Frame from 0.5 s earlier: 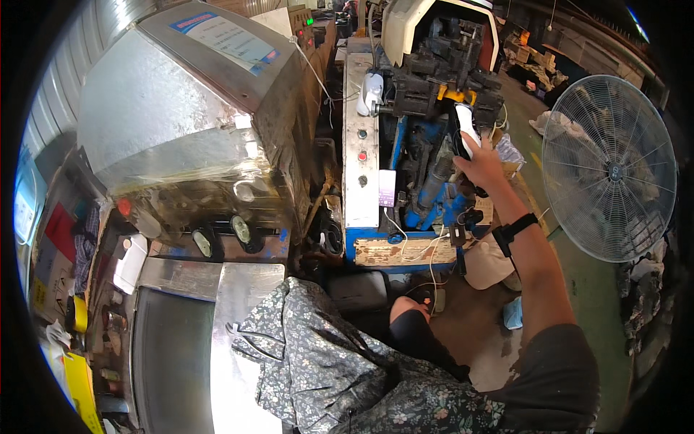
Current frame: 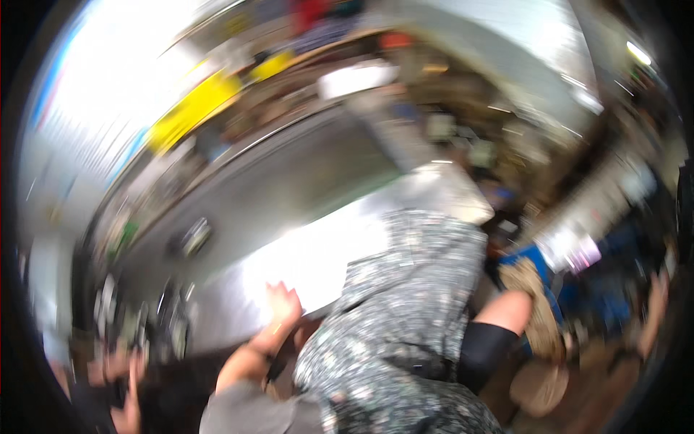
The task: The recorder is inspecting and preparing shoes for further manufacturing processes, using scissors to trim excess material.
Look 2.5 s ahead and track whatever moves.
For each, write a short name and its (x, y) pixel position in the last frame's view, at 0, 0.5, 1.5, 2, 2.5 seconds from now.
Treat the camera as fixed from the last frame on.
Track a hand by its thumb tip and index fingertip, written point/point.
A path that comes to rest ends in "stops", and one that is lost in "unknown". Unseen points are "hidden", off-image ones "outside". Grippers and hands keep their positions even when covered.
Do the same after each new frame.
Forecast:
black shoe with white sole: (173, 320) (173, 320) (207, 287) (300, 286) (436, 309)
left hand: (293, 294)/(282, 286) (299, 291)/(283, 277) (225, 317)/(198, 295) (307, 326)/(288, 268) (415, 294)/(432, 265)
right hand: (628, 275)/(642, 257) (580, 278)/(587, 266) (480, 293)/(483, 280) (458, 227)/(448, 215) (450, 295)/(436, 270)

